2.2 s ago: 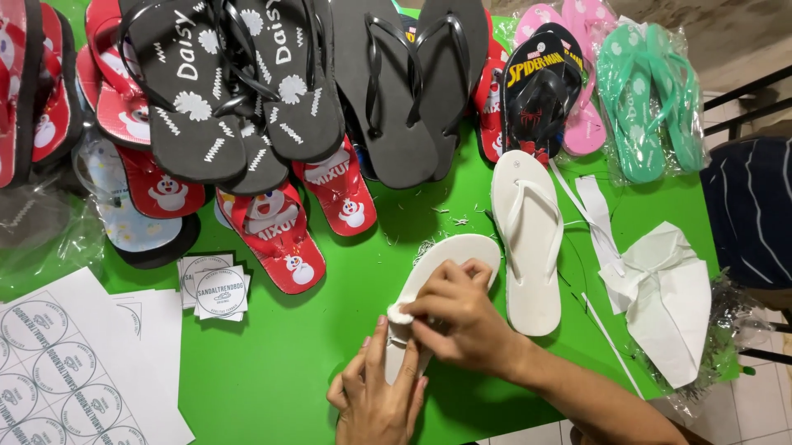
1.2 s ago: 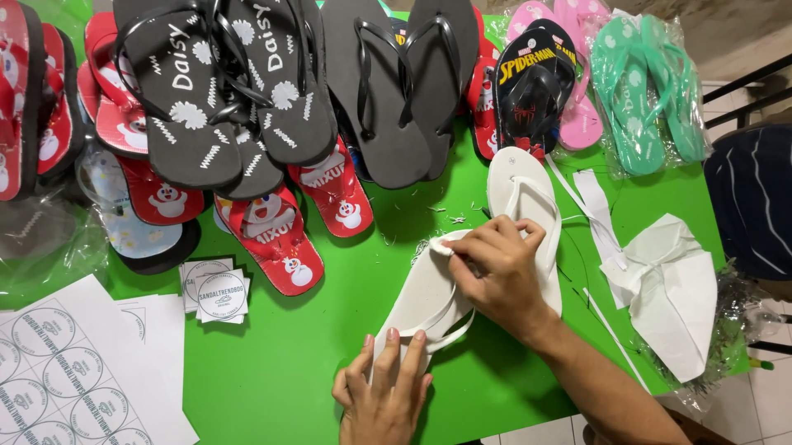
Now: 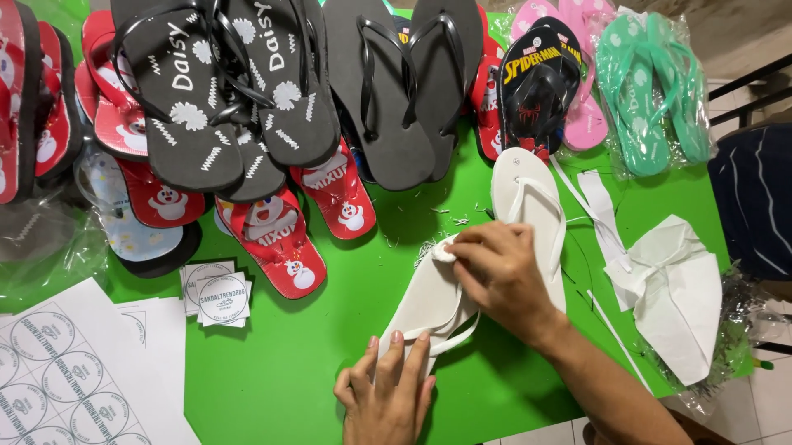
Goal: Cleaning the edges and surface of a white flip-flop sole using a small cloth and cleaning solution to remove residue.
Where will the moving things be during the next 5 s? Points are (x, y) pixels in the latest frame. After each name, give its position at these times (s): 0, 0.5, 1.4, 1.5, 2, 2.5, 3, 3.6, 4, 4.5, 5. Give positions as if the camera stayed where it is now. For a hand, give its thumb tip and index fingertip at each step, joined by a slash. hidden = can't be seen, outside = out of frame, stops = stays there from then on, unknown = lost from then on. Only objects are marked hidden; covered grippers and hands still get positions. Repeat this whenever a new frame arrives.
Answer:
small white cloth wad: (443, 252) (404, 314) (447, 252) (443, 265) (409, 321) (451, 244) (419, 295) (443, 255) (449, 244) (432, 277) (409, 325)
right hand: (452, 263)/(449, 249) (412, 310)/(407, 314) (446, 264)/(445, 250) (440, 269)/(438, 262) (411, 324)/(408, 320) (457, 249)/(449, 243) (425, 296)/(416, 293) (435, 264)/(438, 254) (449, 253)/(448, 244) (431, 280)/(428, 278) (414, 323)/(407, 327)

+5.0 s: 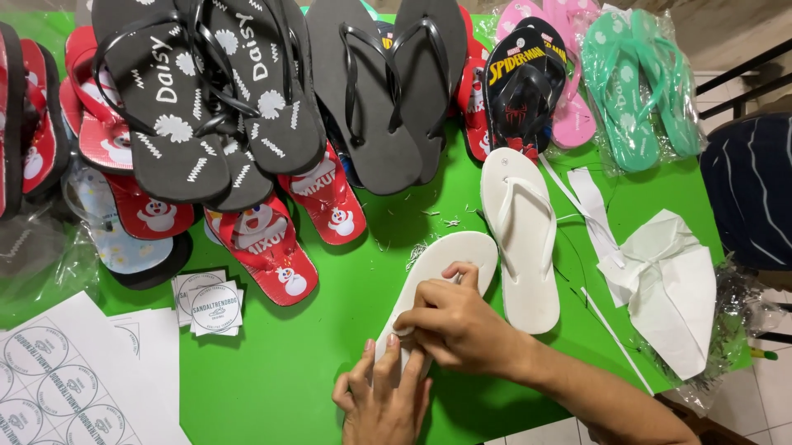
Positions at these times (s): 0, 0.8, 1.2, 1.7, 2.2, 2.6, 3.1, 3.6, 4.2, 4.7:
small white cloth wad: (403, 329) (408, 322) (403, 316) (438, 259) (407, 328) (410, 325) (444, 259) (429, 279) (415, 304) (456, 243)
right hand: (408, 327)/(401, 330) (414, 325)/(407, 321) (413, 319)/(405, 311) (445, 263)/(436, 260) (421, 323)/(407, 327) (427, 320)/(410, 326) (456, 263)/(441, 258) (435, 287)/(426, 278) (425, 305)/(412, 298) (453, 253)/(454, 239)

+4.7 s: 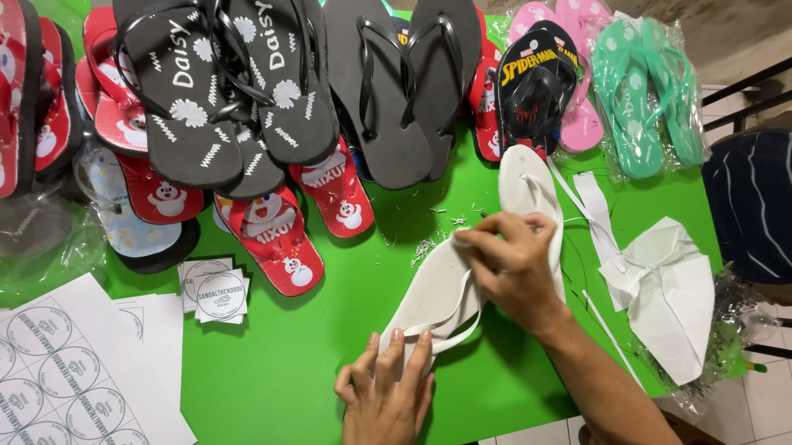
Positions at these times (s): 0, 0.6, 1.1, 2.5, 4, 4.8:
small white cloth wad: (460, 240) (451, 254) (402, 323) (448, 248) (426, 293) (434, 301)
left hand: (432, 374)/(426, 336) (431, 373)/(426, 337) (424, 375)/(422, 343) (432, 376)/(426, 337) (432, 376)/(426, 338) (431, 373)/(398, 329)
right hand: (457, 250)/(459, 237) (462, 262)/(451, 254) (411, 321)/(402, 323) (456, 260)/(451, 244) (432, 292)/(430, 284) (449, 300)/(440, 303)

